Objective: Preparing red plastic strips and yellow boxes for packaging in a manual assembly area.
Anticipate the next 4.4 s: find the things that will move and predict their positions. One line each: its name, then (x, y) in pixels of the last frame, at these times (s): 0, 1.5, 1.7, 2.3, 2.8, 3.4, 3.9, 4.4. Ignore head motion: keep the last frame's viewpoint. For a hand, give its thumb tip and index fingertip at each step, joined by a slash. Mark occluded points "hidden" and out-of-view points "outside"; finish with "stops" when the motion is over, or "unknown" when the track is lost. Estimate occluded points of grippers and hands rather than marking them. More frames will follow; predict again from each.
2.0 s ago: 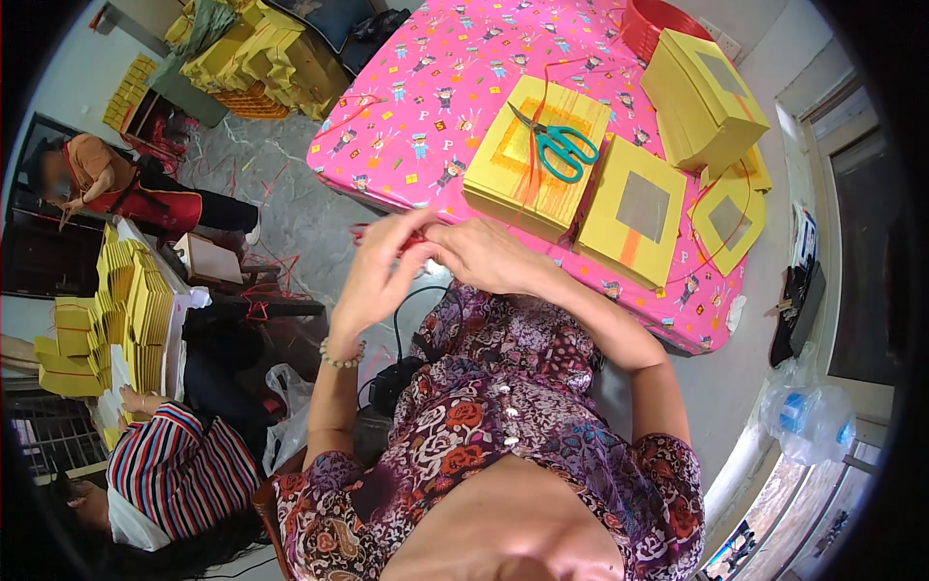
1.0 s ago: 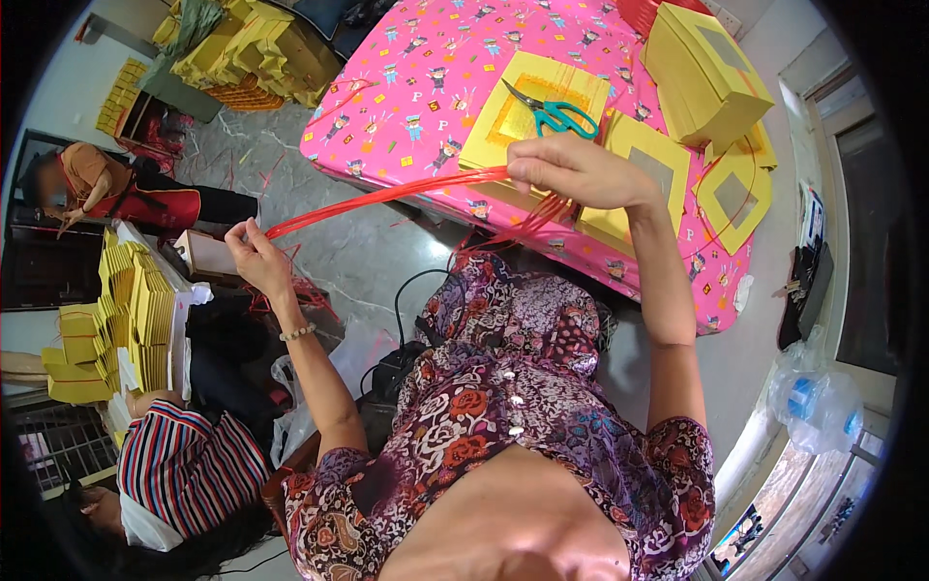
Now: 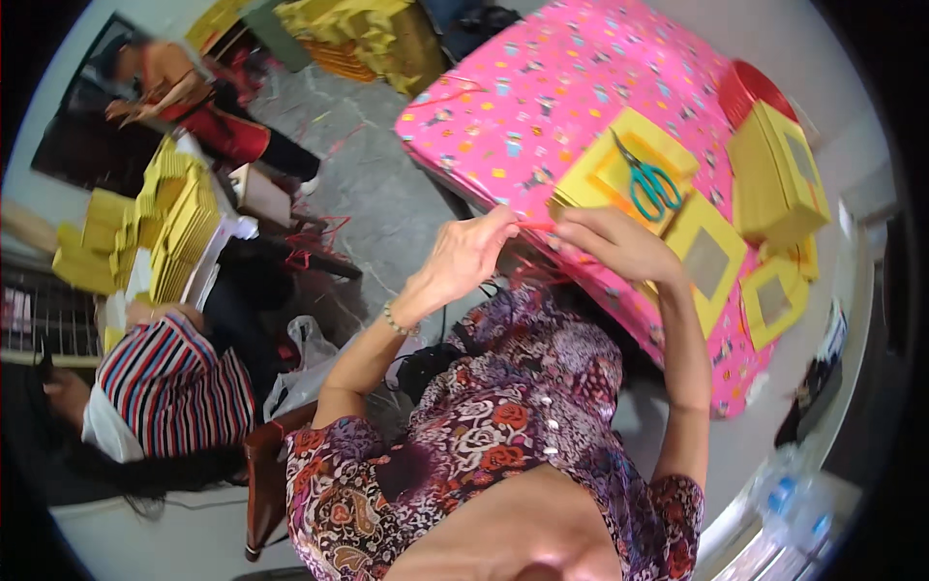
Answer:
bundle of red plastic strips: (534, 227) (544, 218) (549, 233) (557, 237) (573, 196) (579, 190) (475, 244) (478, 255)
left hand: (508, 231)/(512, 222) (481, 216)/(480, 206) (554, 231)/(552, 212) (545, 250)/(546, 253) (568, 222)/(580, 238) (588, 208)/(590, 180) (372, 107)/(400, 140) (362, 170)/(346, 156)
right hand: (563, 229)/(572, 245) (603, 216)/(615, 225) (559, 235)/(569, 233) (585, 234)/(604, 236) (615, 190)/(616, 189) (597, 180)/(585, 176) (485, 305)/(469, 315) (585, 282)/(593, 299)

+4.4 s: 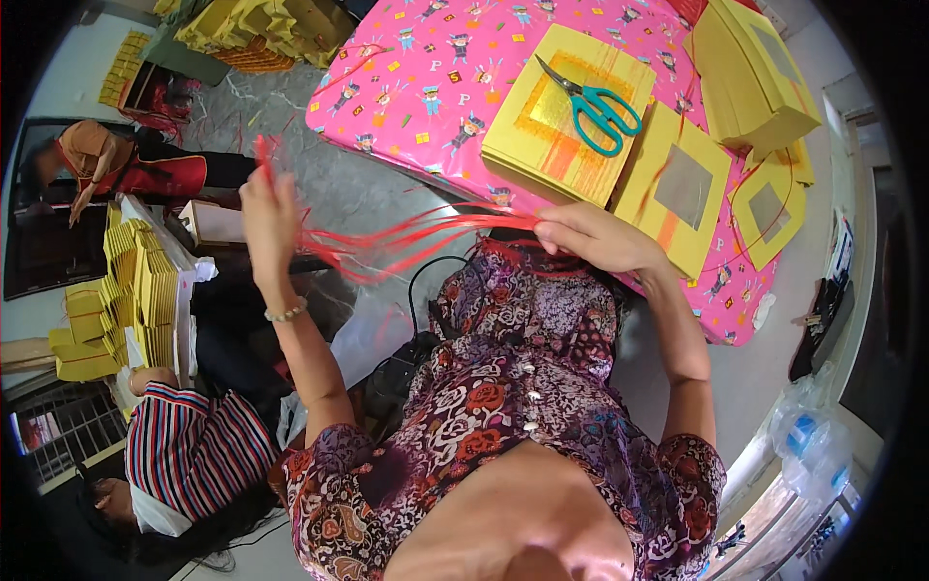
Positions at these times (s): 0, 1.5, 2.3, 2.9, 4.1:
bundle of red plastic strips: (421, 229) (469, 202) (488, 201) (521, 199) (510, 115)
left hand: (286, 177)/(266, 168) (352, 204)/(356, 222) (422, 222)/(421, 222) (538, 221)/(540, 195) (506, 151)/(514, 133)
right hand: (540, 231)/(556, 245) (574, 212)/(589, 219) (569, 205)/(579, 211) (534, 204)/(542, 196) (511, 121)/(486, 115)

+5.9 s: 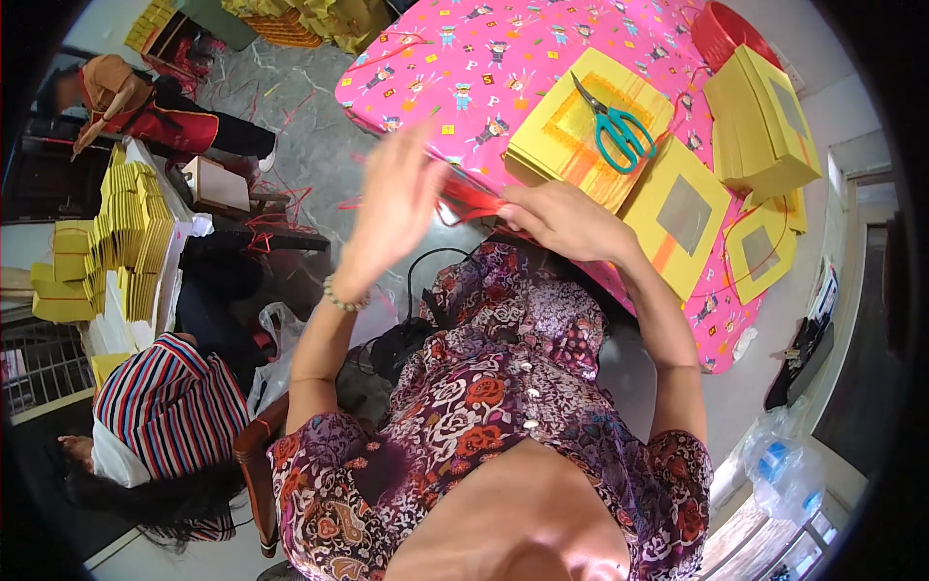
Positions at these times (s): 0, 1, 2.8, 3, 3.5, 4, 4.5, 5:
bundle of red plastic strips: (472, 198) (512, 196) (503, 173) (513, 178) (523, 184) (541, 130) (560, 126) (461, 187)
left hand: (443, 162)/(433, 122) (505, 161)/(502, 191) (501, 192)/(500, 125) (498, 185)/(508, 161) (527, 192)/(530, 166) (535, 154)/(541, 166) (564, 150)/(568, 144) (377, 62)/(410, 108)
right hand: (507, 210)/(519, 212) (512, 172)/(524, 188) (529, 171)/(544, 176) (543, 181)/(555, 185) (550, 183)/(559, 181) (593, 127)/(587, 134) (571, 129)/(558, 126) (475, 226)/(487, 218)

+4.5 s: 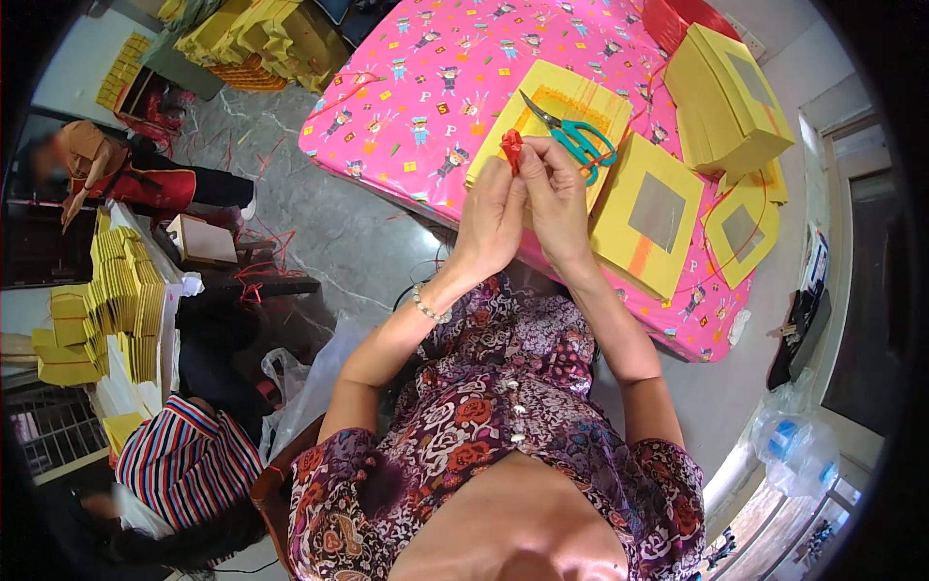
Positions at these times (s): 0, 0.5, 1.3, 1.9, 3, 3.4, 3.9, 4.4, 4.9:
bundle of red plastic strips: (512, 150) (419, 229) (358, 274) (471, 240) (485, 227) (477, 212) (469, 224) (487, 214) (524, 184)
left hand: (520, 172)/(524, 166) (320, 129)/(356, 167) (104, 256)/(124, 284) (461, 220)/(466, 206) (475, 233)/(481, 208) (382, 228)/(384, 215) (437, 233)/(439, 226) (440, 234)/(429, 194) (499, 211)/(500, 203)
right hand: (522, 152)/(511, 150) (443, 261)/(455, 250) (520, 298)/(532, 292) (476, 232)/(487, 232) (505, 231)/(523, 243) (564, 211)/(582, 215) (508, 223)/(517, 219) (541, 209)/(555, 205) (562, 182)/(573, 177)

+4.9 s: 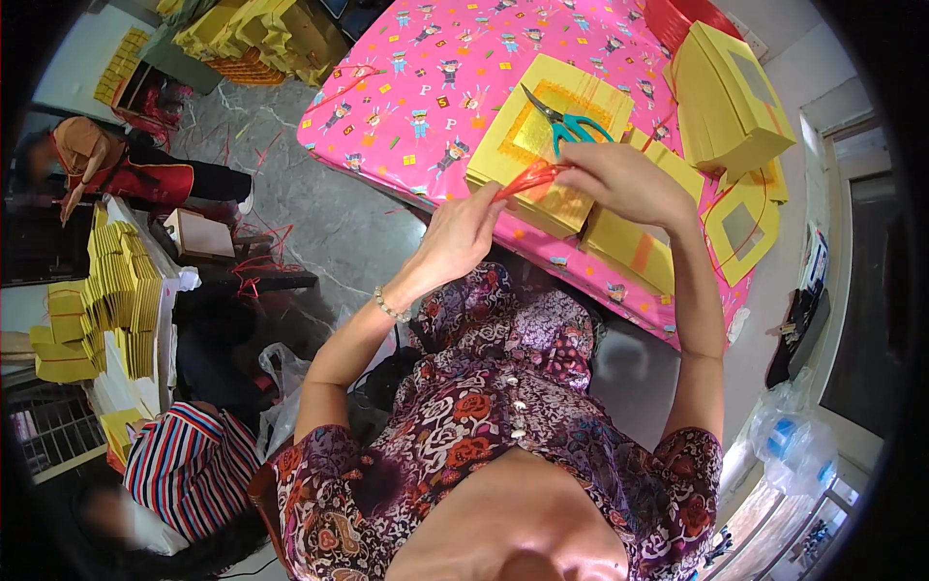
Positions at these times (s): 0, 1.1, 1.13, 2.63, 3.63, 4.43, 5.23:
bundle of red plastic strips: (525, 180) (413, 130) (466, 228) (459, 232) (489, 235) (482, 229) (475, 244)
left hand: (500, 207)/(501, 199) (429, 134)/(454, 169) (410, 124)/(433, 165) (439, 210)/(441, 183) (490, 243)/(491, 216) (480, 235)/(479, 208) (462, 263)/(456, 199)
right hand: (564, 179)/(576, 174) (478, 227)/(464, 216) (460, 246)/(451, 235) (482, 240)/(500, 246) (496, 230)/(516, 241) (486, 223)/(503, 228) (521, 248)/(534, 237)

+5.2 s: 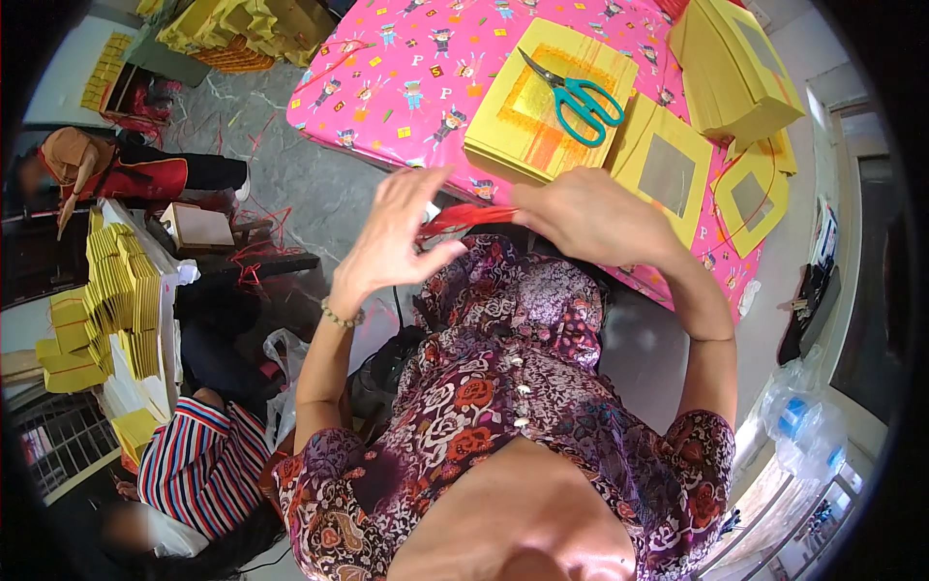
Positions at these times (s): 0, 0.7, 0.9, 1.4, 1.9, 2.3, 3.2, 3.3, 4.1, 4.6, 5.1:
bundle of red plastic strips: (473, 216) (518, 206) (525, 176) (524, 128) (489, 121) (398, 230) (477, 223) (480, 200) (452, 175) (480, 189) (478, 164)
left hand: (461, 238)/(452, 171) (523, 222)/(531, 209) (518, 196)/(519, 196) (523, 148)/(529, 141) (500, 141)/(523, 157) (188, 146)/(218, 174) (465, 194)/(460, 175) (460, 201)/(456, 200) (265, 201)/(276, 214) (404, 172)/(399, 134) (371, 191)/(371, 184)
right hand: (523, 219)/(537, 207) (530, 214)/(544, 201) (552, 177)/(560, 169) (542, 134)/(531, 124) (532, 166)/(510, 146) (482, 286)/(487, 278) (475, 199)/(492, 197) (494, 201)/(510, 206) (625, 184)/(634, 191) (506, 189)/(524, 193) (576, 168)/(587, 185)

